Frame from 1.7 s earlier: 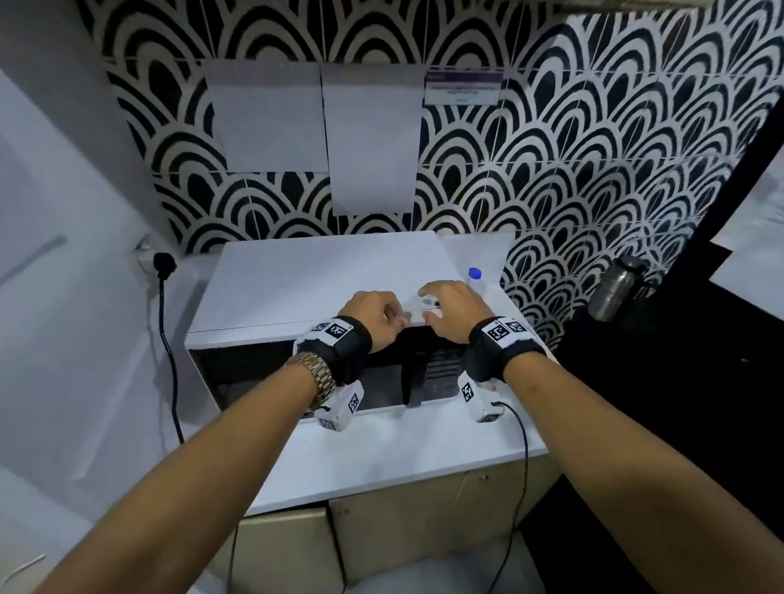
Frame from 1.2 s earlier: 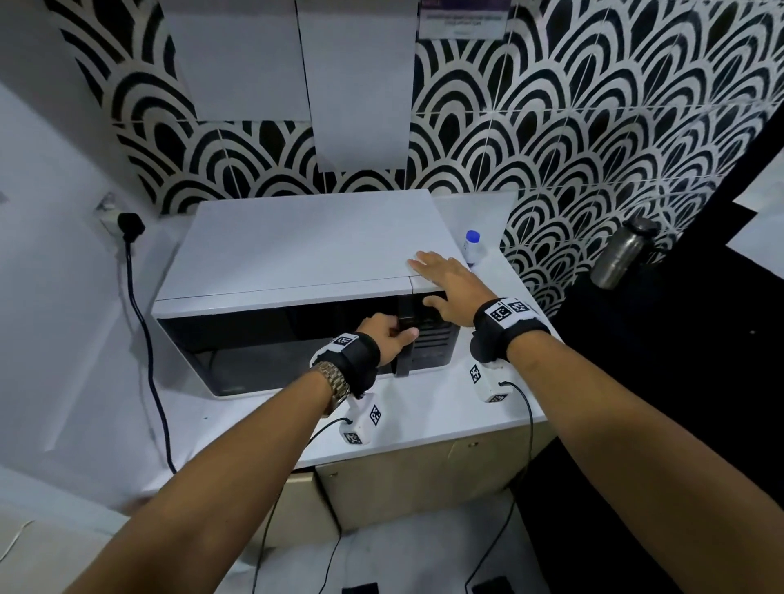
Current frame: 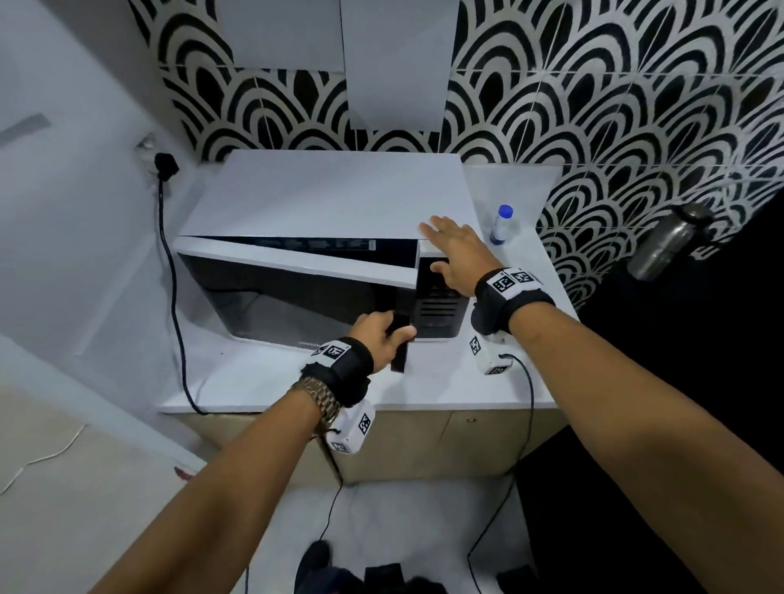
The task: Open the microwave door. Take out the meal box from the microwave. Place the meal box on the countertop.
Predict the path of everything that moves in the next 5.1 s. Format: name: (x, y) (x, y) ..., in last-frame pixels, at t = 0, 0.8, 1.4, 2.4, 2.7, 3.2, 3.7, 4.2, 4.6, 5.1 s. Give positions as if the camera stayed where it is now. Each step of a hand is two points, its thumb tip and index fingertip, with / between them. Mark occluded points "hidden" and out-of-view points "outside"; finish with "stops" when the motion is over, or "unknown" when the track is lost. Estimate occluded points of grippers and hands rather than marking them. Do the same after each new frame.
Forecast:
microwave door with dark glass: (300, 298) (265, 331) (148, 390) stops
green and yellow meal box: hidden (331, 280) (331, 280) (331, 280) (324, 282) (308, 285) (317, 312) (391, 369) (477, 382) (530, 355)
left hand: (418, 327)/(402, 340) (362, 376)/(351, 341) (322, 230)/(317, 243) (292, 277)/(282, 288) (297, 278)/(291, 289) (278, 281)/(265, 286) (272, 325)/(258, 328) (358, 384)/(334, 384) (440, 391)/(420, 389) (500, 373)/(480, 365)
right hand: (438, 263)/(426, 223) (356, 327)/(344, 318) (343, 312)/(345, 295) (342, 276)/(360, 287) (347, 272)/(358, 274) (328, 274)/(357, 288) (334, 328)/(364, 323) (417, 386)/(446, 367) (510, 406)/(541, 385) (559, 373)/(577, 370)

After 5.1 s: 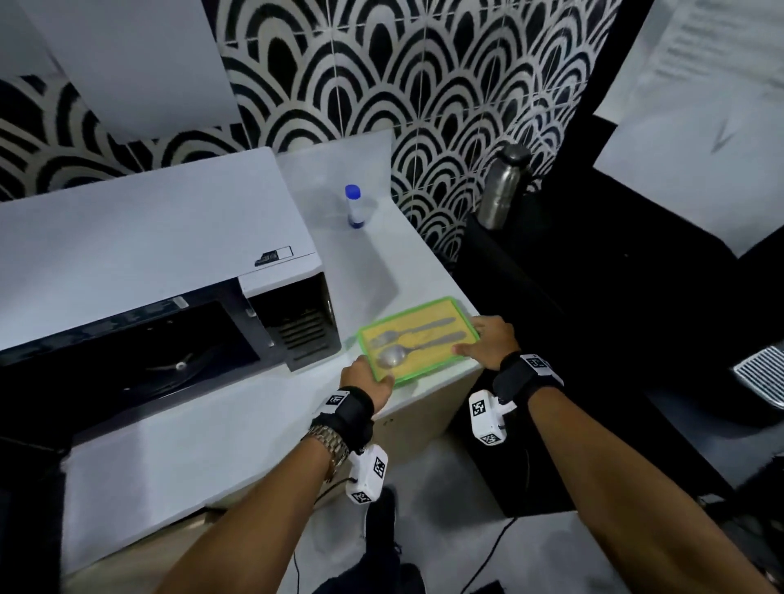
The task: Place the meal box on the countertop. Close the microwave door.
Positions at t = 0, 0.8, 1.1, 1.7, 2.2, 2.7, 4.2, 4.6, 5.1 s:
microwave door with dark glass: (27, 514) (27, 514) (27, 514) (27, 514) (27, 514) (27, 514) (90, 428) (98, 393) (94, 385)
green and yellow meal box: (418, 340) (403, 294) (396, 289) stops
left hand: (393, 375)/(373, 371) (412, 340)/(395, 294) (409, 334)/(386, 287) (411, 342)/(379, 295) (319, 427)/(278, 384) (87, 578)/(30, 535) (199, 405)/(161, 360) (208, 379)/(174, 320) (208, 375)/(176, 301)
right hand: (448, 351)/(464, 337) (417, 310)/(415, 279) (407, 306)/(406, 274) (400, 326)/(399, 283) (318, 411)/(303, 374) (117, 553)/(63, 523) (247, 370)/(215, 339) (234, 340)/(212, 292) (208, 320)/(198, 274)

